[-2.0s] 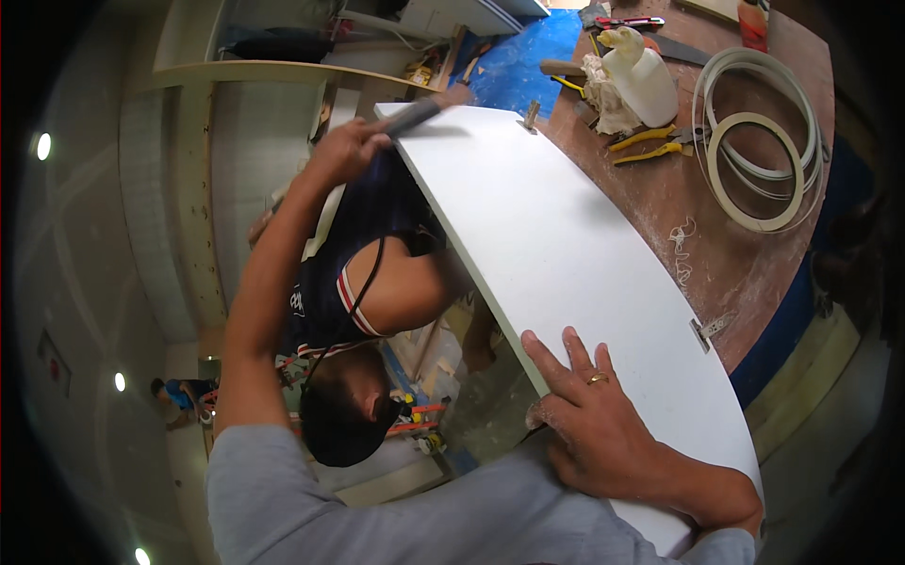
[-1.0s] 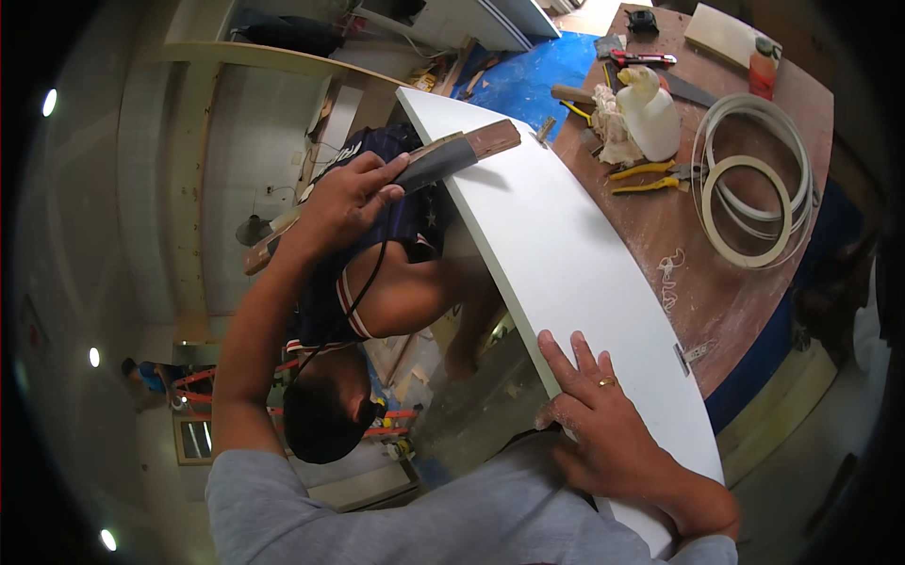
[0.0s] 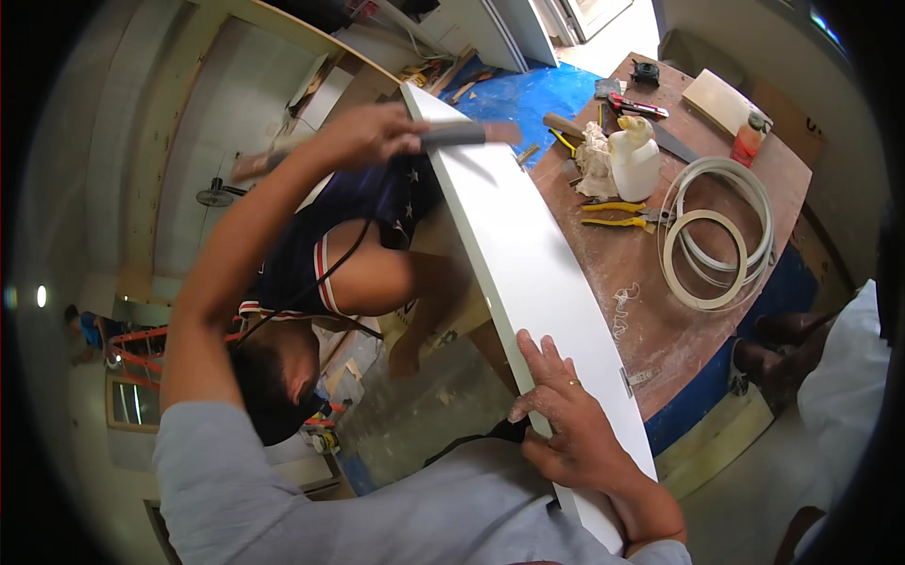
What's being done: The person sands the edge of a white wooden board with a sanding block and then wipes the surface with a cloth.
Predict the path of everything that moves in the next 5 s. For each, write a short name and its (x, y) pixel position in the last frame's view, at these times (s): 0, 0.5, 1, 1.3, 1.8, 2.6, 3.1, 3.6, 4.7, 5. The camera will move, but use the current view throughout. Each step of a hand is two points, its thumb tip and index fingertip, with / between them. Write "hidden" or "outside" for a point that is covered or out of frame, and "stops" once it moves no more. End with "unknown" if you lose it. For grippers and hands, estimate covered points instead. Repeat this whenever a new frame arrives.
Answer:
white wooden board: (549, 304) (546, 304) (538, 305) (545, 294) (542, 297) (563, 352) (602, 437) (600, 475) (608, 551) outside
long wooden sanding block with dark sandpaper: (375, 144) (362, 122) (346, 118) (390, 220) (367, 146) (376, 112) (399, 225) (504, 395) (574, 380) (559, 370)
left hand: (417, 147)/(430, 126) (401, 122)/(408, 107) (389, 115)/(391, 102) (414, 226)/(439, 194) (399, 155)/(414, 135) (415, 106)/(423, 87) (441, 237)/(448, 209) (512, 415)/(525, 364) (588, 395)/(604, 343) (577, 385)/(590, 332)
right hand: (530, 436)/(523, 416) (523, 441)/(517, 420) (515, 447)/(507, 425) (515, 443)/(509, 418) (513, 448)/(509, 420) (537, 435)/(537, 351) (583, 526)/(598, 475) (569, 519)/(583, 475) outside outside

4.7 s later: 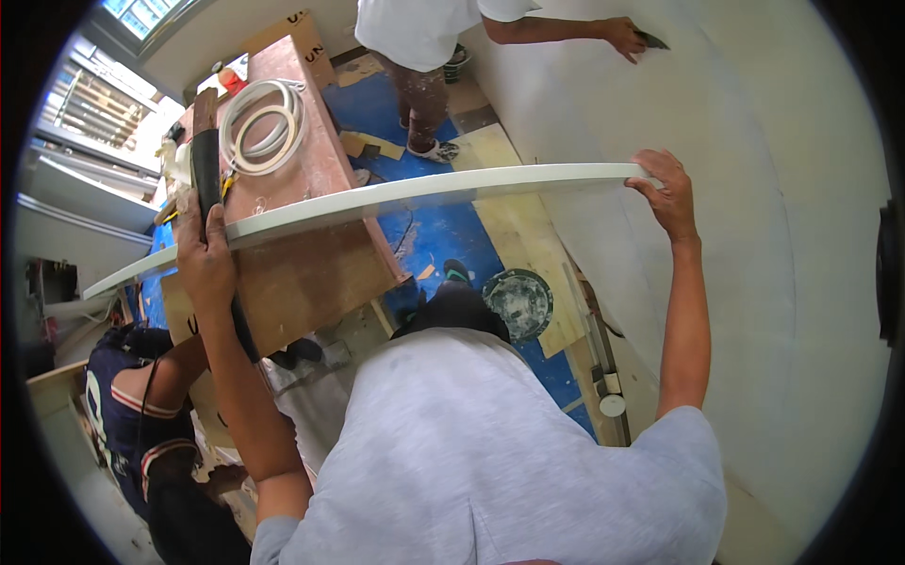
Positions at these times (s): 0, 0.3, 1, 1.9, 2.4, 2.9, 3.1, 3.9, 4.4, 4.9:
white wooden board: (382, 202) (418, 199) (454, 193) (282, 227) (304, 206) (363, 185) (381, 181) (301, 204) (284, 200) (252, 207)
long wooden sanding block with dark sandpaper: (212, 219) (206, 230) (190, 243) (269, 348) (332, 356) (254, 300) (237, 268) (351, 274) (327, 263) (325, 267)
left hand: (215, 207)/(197, 192) (210, 215)/(191, 201) (194, 241)/(181, 220) (282, 347)/(229, 345) (336, 358)/(306, 351) (267, 307)/(234, 302) (256, 273)/(223, 267) (376, 273)/(368, 249) (338, 253)/(328, 235) (327, 168)/(305, 159)
right hand: (626, 180)/(635, 159) (646, 186)/(649, 168) (665, 180)/(655, 156) (395, 197)/(384, 173) (358, 157)/(357, 137) (494, 144)/(489, 123) (507, 143)/(499, 122) (447, 146)/(437, 122) (444, 160)/(430, 131) (397, 166)/(389, 143)

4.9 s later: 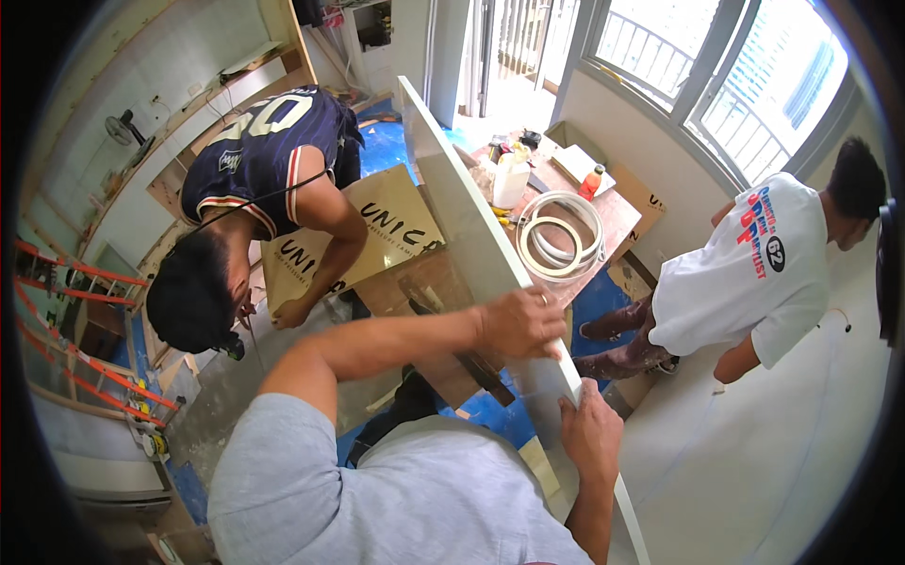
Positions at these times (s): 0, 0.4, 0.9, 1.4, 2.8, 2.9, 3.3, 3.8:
white wooden board: (502, 290) (498, 258) (488, 276) (477, 283) (492, 285) (501, 295) (505, 275) (500, 270)
crumpled off-white cloth: (482, 178) (482, 178) (482, 178) (488, 177) (454, 166) (491, 228) (455, 137) (453, 118)
left hand: (550, 349)/(553, 326) (466, 157)/(470, 158) (456, 107)/(452, 99) (472, 171)/(485, 168) (475, 169)/(471, 167) (518, 245)/(512, 245) (468, 130)/(465, 130) (456, 111)/(454, 103)
right hand: (565, 405)/(581, 390) (573, 420)/(590, 404) (555, 439)/(571, 420) (545, 438)/(564, 422) (550, 424)/(569, 407) (552, 420)/(570, 403) (564, 417)/(580, 402) (562, 421)/(581, 407)

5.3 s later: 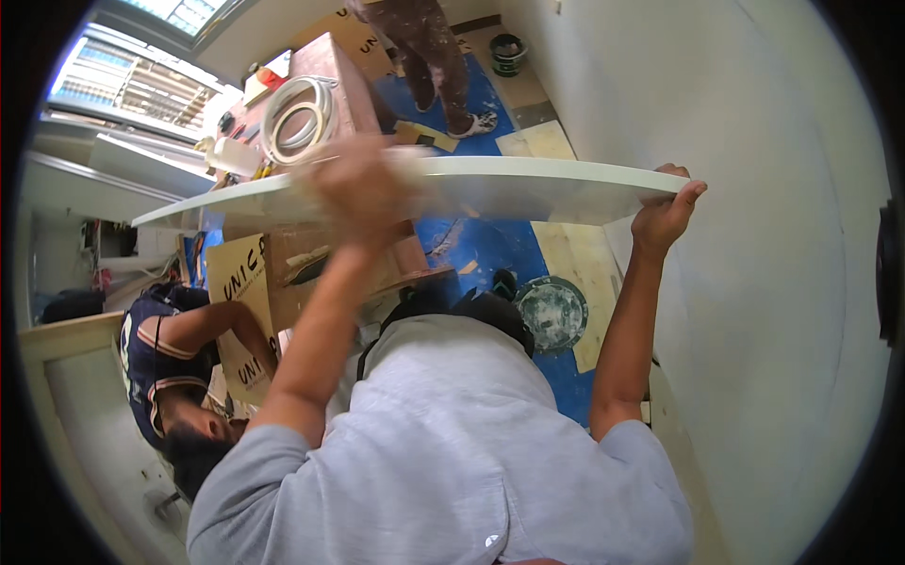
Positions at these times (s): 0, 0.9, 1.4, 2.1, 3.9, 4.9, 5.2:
white wooden board: (431, 188) (436, 182) (418, 174) (388, 184) (382, 220) (313, 245) (307, 253)
crumpled off-white cloth: (361, 181) (261, 180) (549, 122) (232, 176) (137, 232) (292, 177) (292, 177)
left hand: (389, 156)/(383, 148) (280, 173)/(276, 165) (678, 179)/(660, 154) (232, 163)/(232, 170) (122, 228)/(115, 232) (202, 245)/(208, 246) (208, 265)/(207, 259)
right hand: (705, 187)/(661, 179) (682, 161)/(656, 170) (720, 197)/(677, 125) (678, 166)/(664, 172) (720, 197)/(709, 193) (720, 247)/(685, 226) (739, 282)/(706, 268)

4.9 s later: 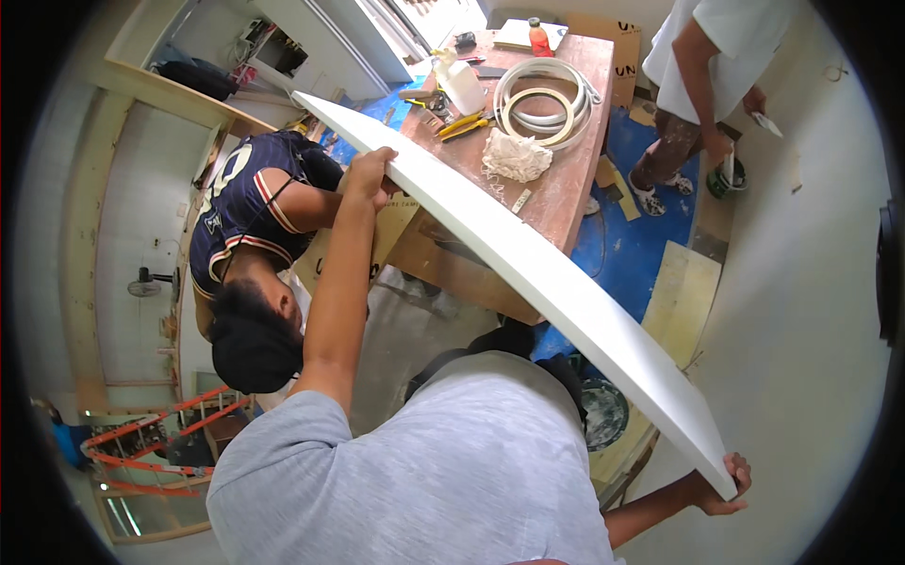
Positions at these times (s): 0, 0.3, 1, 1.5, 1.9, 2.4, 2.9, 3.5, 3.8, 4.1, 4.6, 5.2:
white wooden board: (523, 268) (507, 264) (490, 249) (496, 243) (510, 234) (551, 258) (618, 304) (576, 271) (573, 261) (586, 275) (584, 270) (521, 207)
left hand: (396, 147)/(398, 149) (390, 171)/(390, 163) (399, 176)/(370, 164) (379, 129)/(351, 123) (380, 122)/(368, 117) (535, 234)/(510, 196) (596, 290)/(594, 261) (620, 279)/(619, 248) (623, 268)/(623, 235) (618, 275)/(618, 240) (613, 268)/(614, 235) (638, 278)/(641, 239)
right hand: (739, 504)/(738, 473) (725, 533)/(720, 507) (742, 524)/(733, 498) (765, 488)/(752, 477) (765, 461)/(774, 455) (776, 456)/(766, 442) (773, 444)/(772, 424) (543, 451)/(548, 438) (640, 392)/(660, 369) (662, 314)/(689, 302) (688, 467)/(700, 469) (570, 473)/(588, 463)

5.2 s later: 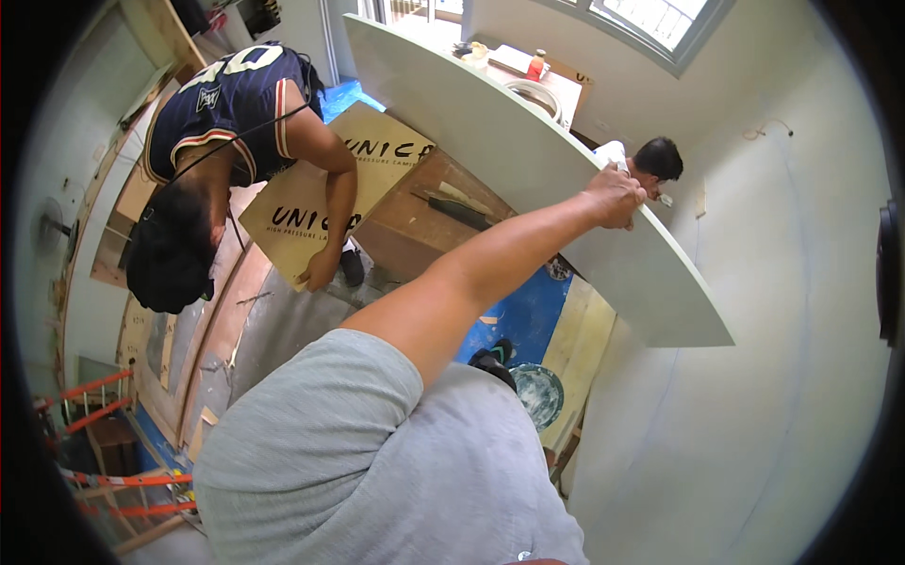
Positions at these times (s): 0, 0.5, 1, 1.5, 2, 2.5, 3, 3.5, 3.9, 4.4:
white wooden board: (537, 169) (534, 164) (536, 166) (553, 177) (564, 183) (565, 176) (548, 173) (516, 180) (480, 169) (466, 127)
long wooden sanding block with dark sandpaper: (467, 215) (467, 215) (467, 215) (467, 215) (479, 231) (448, 198) (523, 61) (488, 124) (470, 116) (470, 116)
left hand: (625, 226)/(627, 200) (628, 225)/(631, 202) (627, 229)/(629, 209) (602, 223)/(613, 194) (464, 232)/(473, 209) (415, 204)/(423, 176) (497, 61)/(505, 48) (470, 118)/(485, 114) (476, 39)/(479, 31) (424, 75)/(422, 76)
right hand: (534, 444)/(546, 434) (660, 253)/(679, 224) (634, 233)/(641, 218) (636, 228)/(637, 207) (637, 236)/(637, 215) (634, 247)/(636, 225) (625, 247)/(631, 237) (623, 267)/(627, 244) (620, 280)/(623, 252) (635, 265)/(634, 240)

